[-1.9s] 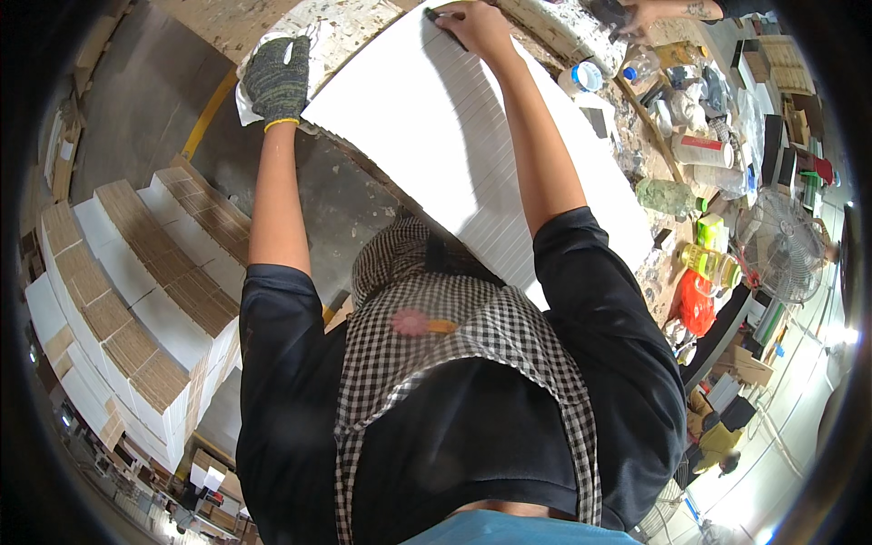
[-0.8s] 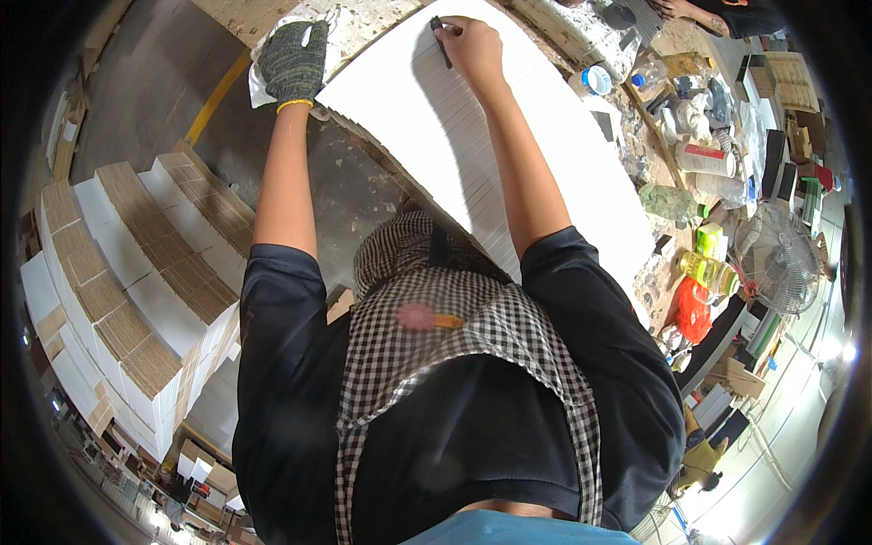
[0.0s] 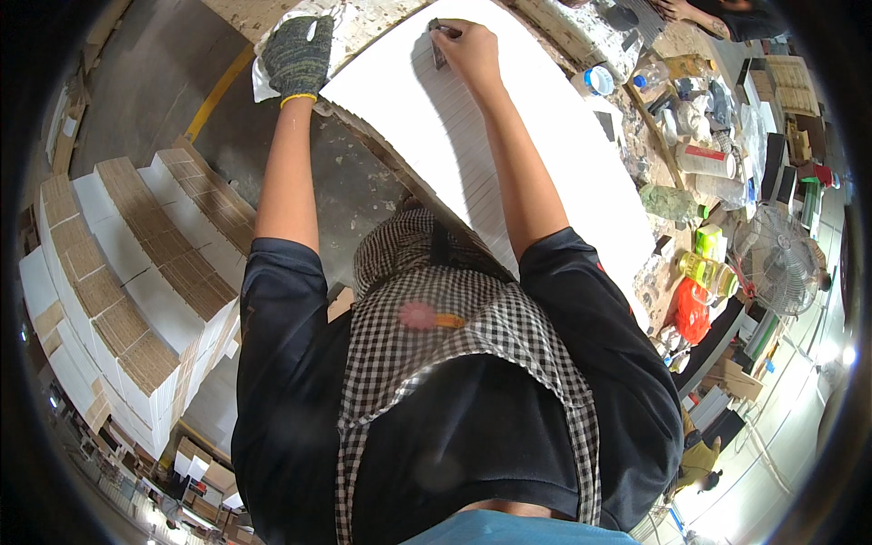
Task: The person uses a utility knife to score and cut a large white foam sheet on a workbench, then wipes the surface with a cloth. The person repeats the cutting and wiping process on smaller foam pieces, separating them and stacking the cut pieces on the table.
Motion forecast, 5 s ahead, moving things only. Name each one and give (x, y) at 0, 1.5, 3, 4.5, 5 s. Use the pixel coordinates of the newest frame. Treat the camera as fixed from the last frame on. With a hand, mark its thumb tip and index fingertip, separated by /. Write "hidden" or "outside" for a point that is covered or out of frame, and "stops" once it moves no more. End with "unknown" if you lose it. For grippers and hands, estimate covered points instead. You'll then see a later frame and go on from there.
dark utility knife blade: (437, 44) (398, 95) (400, 133) (438, 110) (428, 113)
right hand: (431, 35)/(438, 24) (397, 81)/(398, 67) (404, 134)/(402, 113) (433, 98)/(437, 82) (423, 106)/(429, 88)

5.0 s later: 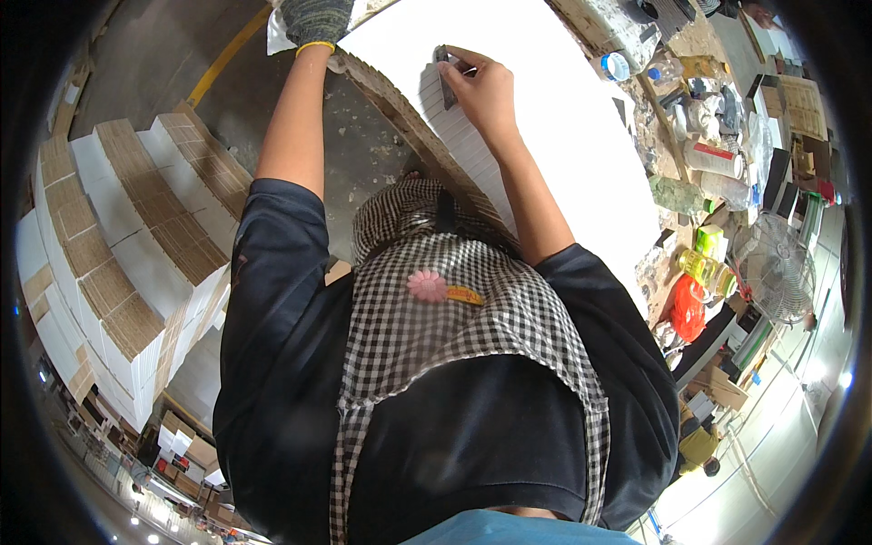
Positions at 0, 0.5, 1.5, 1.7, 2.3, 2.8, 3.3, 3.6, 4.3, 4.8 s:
dark utility knife blade: (446, 76) (443, 77) (443, 80) (444, 79) (443, 85) (636, 211) (611, 306) (629, 317) stops
crumpled white cloth: (282, 27) (283, 27) (282, 27) (283, 28) (290, 16) (312, 4) (283, 22) (358, 148) (504, 137) (464, 101)
left hand: outside outside outside outside outside outside (284, 7)/outside (415, 212)/(411, 177) (396, 280)/(388, 260) (466, 200)/(418, 168)
right hand: (441, 68)/(448, 52) (439, 66)/(446, 50) (438, 69)/(445, 53) (439, 70)/(445, 54) (437, 77)/(443, 62) (642, 204)/(640, 203) (611, 306)/(615, 306) (642, 304)/(651, 297) (484, 202)/(483, 174) (465, 131)/(467, 100)

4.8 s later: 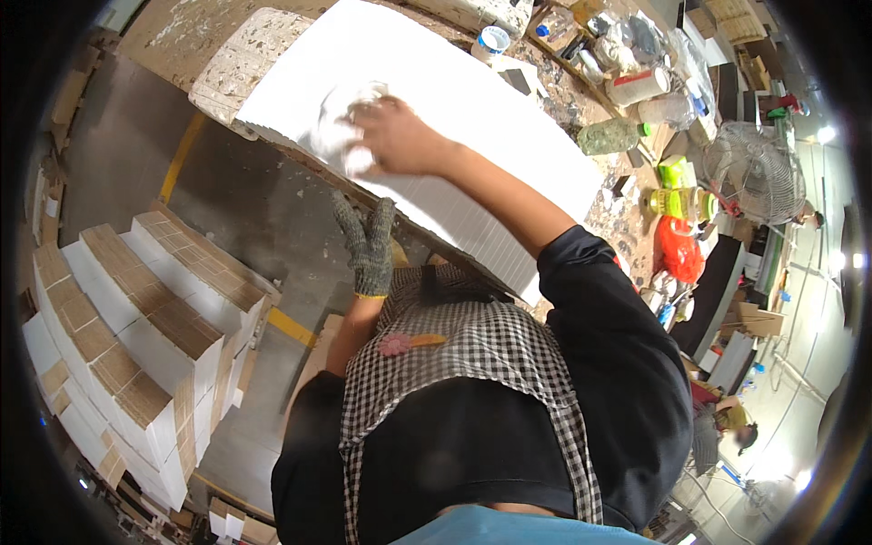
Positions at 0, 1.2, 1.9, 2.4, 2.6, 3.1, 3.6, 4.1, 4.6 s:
dark utility knife blade: (603, 276) (603, 276) (603, 276) (603, 276) (603, 276) (603, 276) (603, 276) (596, 263) (606, 226)
crumpled white cloth: (349, 127) (342, 14) (336, 93) (357, 105) (424, 179) (552, 104) (475, 169) (467, 192) (470, 195)
left hand: (385, 213)/(340, 200) (417, 205)/(396, 212) (302, 194)/(307, 177) (306, 147)/(310, 125) (360, 227)/(367, 203) (453, 195)/(463, 168) (490, 232)/(505, 172) (494, 233)/(503, 197) (493, 223)/(498, 194)
right hand: (357, 152)/(353, 125) (326, 38)/(333, 17) (351, 116)/(360, 79) (385, 125)/(391, 80) (416, 192)/(416, 156) (557, 137)/(578, 123) (560, 206)/(563, 193) (588, 254)/(591, 256) (599, 224)/(600, 219)

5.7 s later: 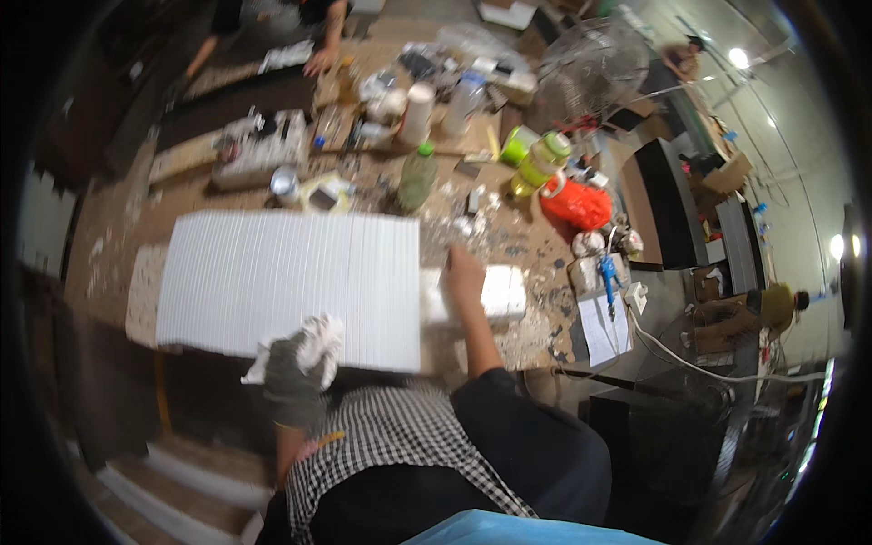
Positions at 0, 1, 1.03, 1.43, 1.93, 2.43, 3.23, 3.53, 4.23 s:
dark utility knife blade: hidden (478, 278) (477, 276) (475, 276) hidden hidden hidden hidden (356, 291)
crumpled white cloth: (305, 349) (139, 309) (140, 305) (138, 300) (138, 302) (139, 303) (143, 303) (143, 306) (137, 302)
left hand: (319, 352)/(305, 332) (142, 302)/(131, 291) (142, 301)/(131, 291) (143, 293)/(135, 281) (149, 264)/(138, 250) (142, 297)/(131, 285) (144, 304)/(133, 291) (143, 302)/(133, 291) (140, 303)/(124, 291)
right hand: (453, 261)/(450, 251) (481, 276)/(488, 270) (481, 277)/(488, 270) (475, 276)/(483, 271) (484, 341)/(486, 333) (461, 360)/(457, 342) (462, 359)/(458, 341) (462, 356)/(458, 342) (366, 288)/(375, 278)

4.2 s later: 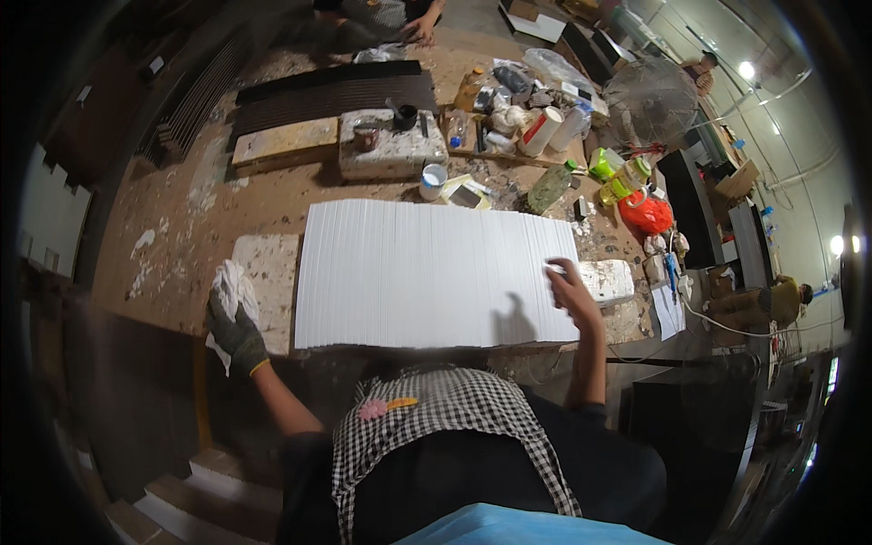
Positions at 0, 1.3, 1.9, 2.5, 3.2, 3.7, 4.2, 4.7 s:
dark utility knife blade: (552, 277) (382, 202) stops
left hand: (236, 304)/(214, 290) (239, 322)/(225, 303) stops
right hand: (550, 275)/(548, 268) (388, 205)/(383, 193) (385, 206)/(383, 196) stops

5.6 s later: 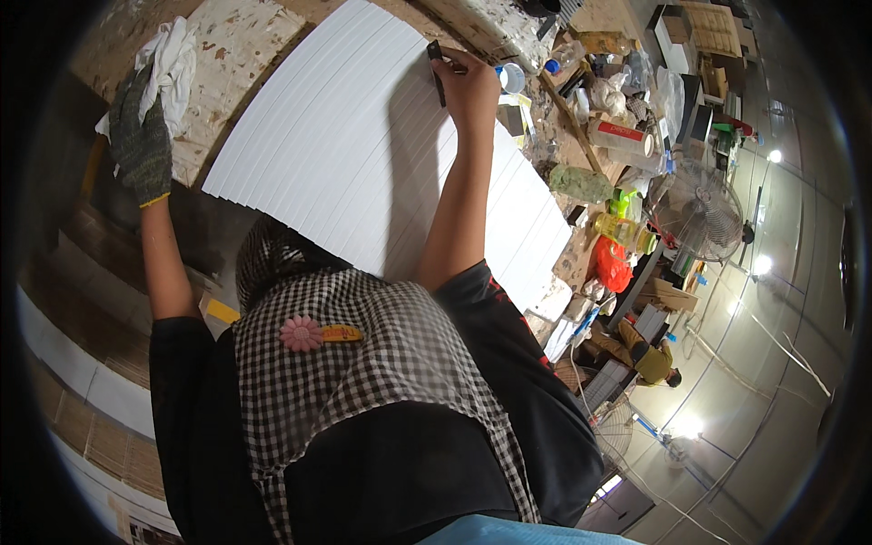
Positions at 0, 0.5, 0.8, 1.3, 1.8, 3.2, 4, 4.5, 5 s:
dark utility knife blade: (437, 72) (432, 75) (431, 72) (430, 65) (483, 145) (544, 283) (536, 280) stops
crumpled white cloth: (163, 72) (162, 71) (163, 72) (163, 72) (166, 75) (446, 178) (435, 174) stops
left hand: (153, 96)/(144, 72) (150, 96)/(141, 73) (149, 98)/(142, 72) (153, 100)/(141, 75) (162, 84)/(157, 60) (419, 228)/(461, 179) (470, 323)/(500, 306) (480, 329)/(502, 314) (482, 327)/(492, 312)
right hand: (434, 63)/(445, 51) (428, 70)/(434, 55) (430, 69)/(436, 54) (429, 75)/(434, 61) (485, 157)/(490, 139) (543, 285)/(558, 277) (535, 188)/(529, 180) (540, 283)/(558, 264) (521, 303)/(538, 271)

